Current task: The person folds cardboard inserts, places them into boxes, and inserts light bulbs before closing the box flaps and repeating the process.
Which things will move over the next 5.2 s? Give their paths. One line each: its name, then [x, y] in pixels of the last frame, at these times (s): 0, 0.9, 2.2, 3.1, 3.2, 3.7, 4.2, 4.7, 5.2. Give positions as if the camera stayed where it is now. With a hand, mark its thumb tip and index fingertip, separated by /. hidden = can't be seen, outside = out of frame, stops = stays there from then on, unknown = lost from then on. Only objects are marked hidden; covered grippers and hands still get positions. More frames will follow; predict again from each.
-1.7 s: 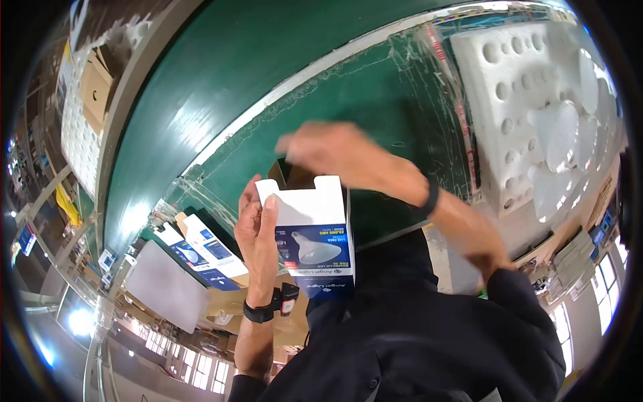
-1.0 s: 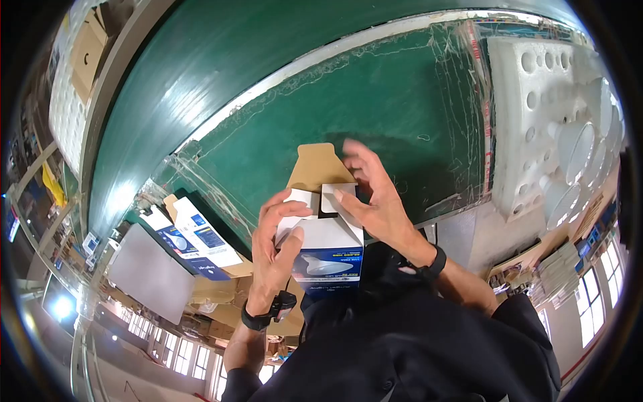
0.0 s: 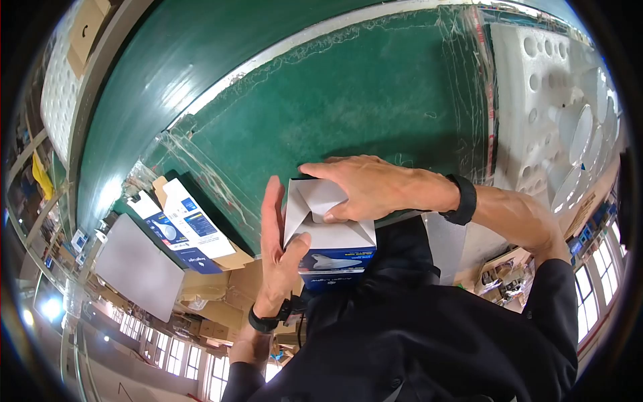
blue and white light bulb box: [330, 233] [326, 231] [328, 227] [311, 218] [309, 217] [335, 206] [325, 291] [325, 291] [324, 275]
white LED light bulb: hidden hidden hidden [311, 204] [306, 201] [327, 212] hidden hidden hidden
left hand: [305, 238]/[283, 181] [324, 256]/[286, 195] [320, 274]/[301, 238] [275, 261]/[287, 259] [276, 268]/[283, 255] [317, 297]/[306, 294] [293, 285]/[236, 285] [292, 303]/[312, 275] [328, 261]/[346, 253]
right hand: [330, 216]/[306, 167] [328, 210]/[322, 186] [378, 232]/[371, 198] [299, 212]/[302, 200] [294, 210]/[298, 198] [353, 225]/[353, 218] [344, 307]/[331, 281] [343, 287]/[353, 279] [358, 269]/[352, 323]

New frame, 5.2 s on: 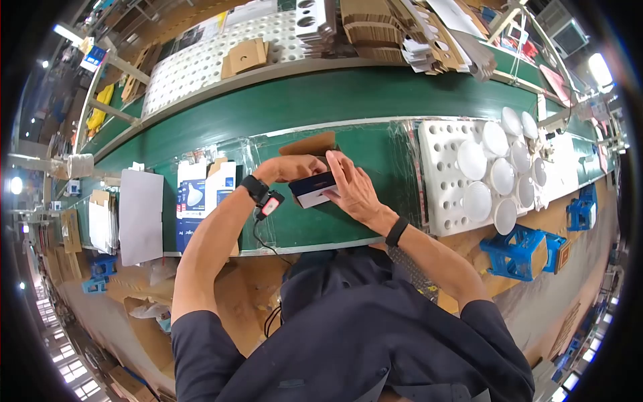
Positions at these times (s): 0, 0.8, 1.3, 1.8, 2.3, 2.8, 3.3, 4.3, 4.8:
blue and white light bulb box: [313, 179] [321, 174] [318, 177] [320, 183] [317, 188] [320, 190] [324, 188] [198, 133] [159, 127]
left hand: [315, 185]/[324, 187] [317, 202]/[312, 167] [313, 211]/[309, 207] [322, 220]/[330, 197] [316, 219]/[326, 197] [305, 220]/[305, 201] [312, 205]/[304, 194] [208, 148]/[169, 127] [164, 133]/[146, 118]
right hand: [328, 194]/[328, 153] [320, 197]/[318, 161] [341, 199]/[338, 194] [336, 177]/[338, 149] [332, 207]/[314, 189] [336, 209]/[320, 200] [335, 206]/[335, 176] [382, 104]/[374, 104] [265, 49]/[274, 50]

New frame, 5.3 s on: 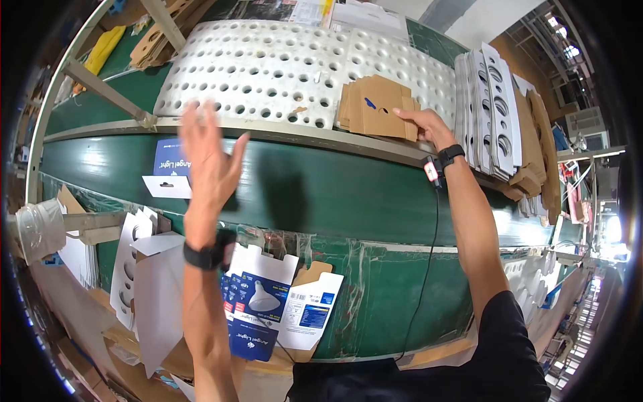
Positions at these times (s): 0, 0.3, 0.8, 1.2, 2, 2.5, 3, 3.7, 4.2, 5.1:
blue and white light bulb box: [276, 305] [276, 305] [276, 305] [276, 305] [276, 305] [276, 305] [272, 305] [367, 354] [383, 352] [354, 357]
white LED light bulb: [516, 296] [516, 296] [516, 296] [516, 296] [516, 296] [516, 296] [516, 296] [516, 296] [516, 296] [443, 227]
stack of brown cardboard inserts: [380, 109] [381, 103] [434, 223] [440, 278] [475, 275] [412, 111] [405, 115] stops
left hand: [238, 139]/[210, 103] [296, 113]/[294, 102] [234, 126]/[232, 116] [294, 283]/[258, 245] [311, 344]/[288, 326] [299, 348]/[274, 331] [281, 307]/[236, 291] [389, 372]/[376, 356] [400, 363]/[416, 342] [384, 373]/[365, 357]
right hand: [395, 111]/[398, 116] [398, 107]/[397, 98] [455, 232]/[456, 218] [458, 280]/[453, 271] [489, 276]/[483, 263] [433, 114]/[423, 111] [313, 301]/[309, 275] [406, 370]/[409, 368] [511, 305]/[527, 294] [444, 245]/[456, 218]

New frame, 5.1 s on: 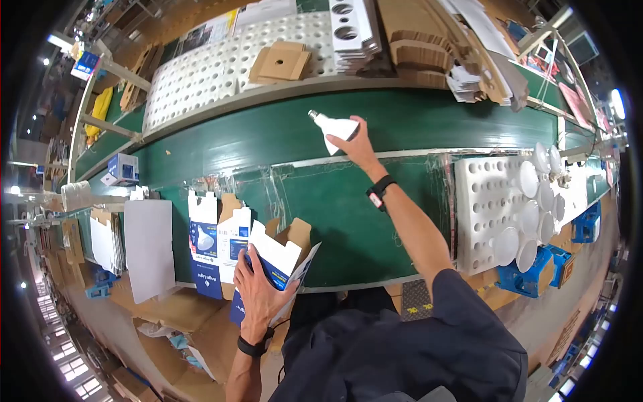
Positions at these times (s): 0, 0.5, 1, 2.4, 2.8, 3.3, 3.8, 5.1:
blue and white light bulb box: [273, 269] [276, 268] [269, 264] [284, 263] [295, 255] [320, 261] [322, 251] [328, 240]
white LED light bulb: [338, 131] [363, 190] [363, 190] [363, 190] [368, 178] [345, 229] hidden hidden
single brown cardboard insert: hidden hidden [276, 62] [365, 191] [375, 179] [355, 224] [350, 220] hidden
left hand: [292, 282]/[247, 247] [294, 281]/[251, 246] [285, 271]/[242, 236] [307, 274]/[272, 238] [319, 267]/[286, 232] [341, 277]/[315, 237] [352, 258]/[311, 224] [362, 242]/[320, 208]
right hand: [328, 141]/[351, 120] [376, 216]/[387, 181] [292, 69]/[308, 79] [369, 153]/[366, 138] [383, 183]/[381, 173] [363, 217]/[353, 214] [362, 222]/[346, 217] [348, 226]/[335, 219]

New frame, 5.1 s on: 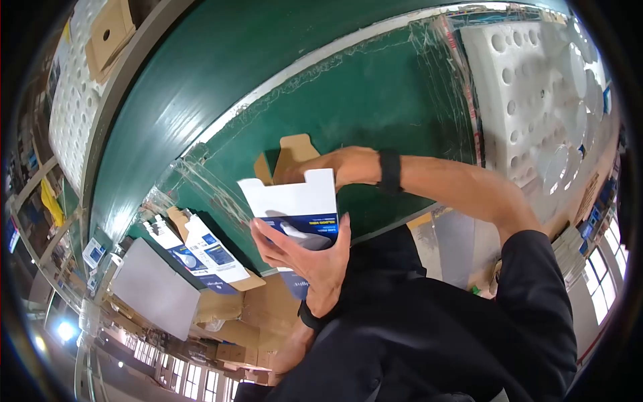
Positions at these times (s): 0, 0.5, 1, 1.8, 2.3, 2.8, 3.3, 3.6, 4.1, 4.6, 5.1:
blue and white light bulb box: [299, 219] [300, 230] [298, 244] [287, 254] [293, 253] [293, 247] [295, 242] [296, 238] [289, 247] [253, 262] [268, 200]
white LED light bulb: hidden hidden hidden hidden hidden hidden hidden hidden hidden [268, 347] [247, 254]
left hand: [343, 220]/[255, 221] [264, 196]/[243, 170] [268, 218]/[281, 218] [260, 245]/[245, 206] [270, 246]/[253, 206] [267, 239]/[255, 210] [271, 237]/[261, 206] [277, 262]/[268, 226] [251, 286]/[270, 257] [254, 284]/[228, 249] [255, 310]/[218, 312]
right hand: [314, 199]/[294, 188] [334, 140]/[334, 118] [313, 199]/[308, 182] [287, 238]/[262, 218] [295, 236]/[280, 221] [290, 227]/[285, 209] [298, 214]/[287, 212] [317, 212]/[296, 202] [337, 262]/[329, 220] [286, 281]/[289, 276] [272, 220]/[277, 207]

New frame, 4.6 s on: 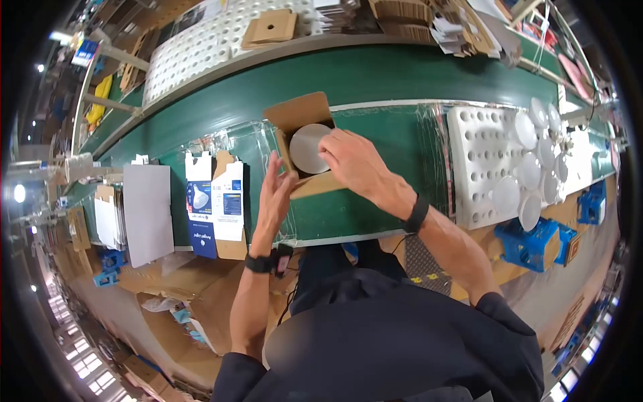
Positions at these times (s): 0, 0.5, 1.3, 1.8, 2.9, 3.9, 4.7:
blue and white light bulb box: [306, 147] [319, 144] [307, 148] [308, 144] [304, 146] [311, 166] [315, 177]
white LED light bulb: [310, 149] [301, 148] [296, 156] [296, 156] [296, 156] hidden hidden
left hand: [288, 173]/[282, 154] [282, 181]/[274, 148] [311, 149]/[320, 154] [314, 157]/[318, 159] [307, 185]/[298, 175] [310, 197]/[317, 174] [293, 201]/[296, 177]
right hand: [324, 155]/[329, 149] [314, 158]/[319, 154] [319, 158]/[327, 136] [324, 168]/[336, 130] [333, 184]/[336, 170] [320, 180]/[307, 159] [318, 191]/[305, 187]

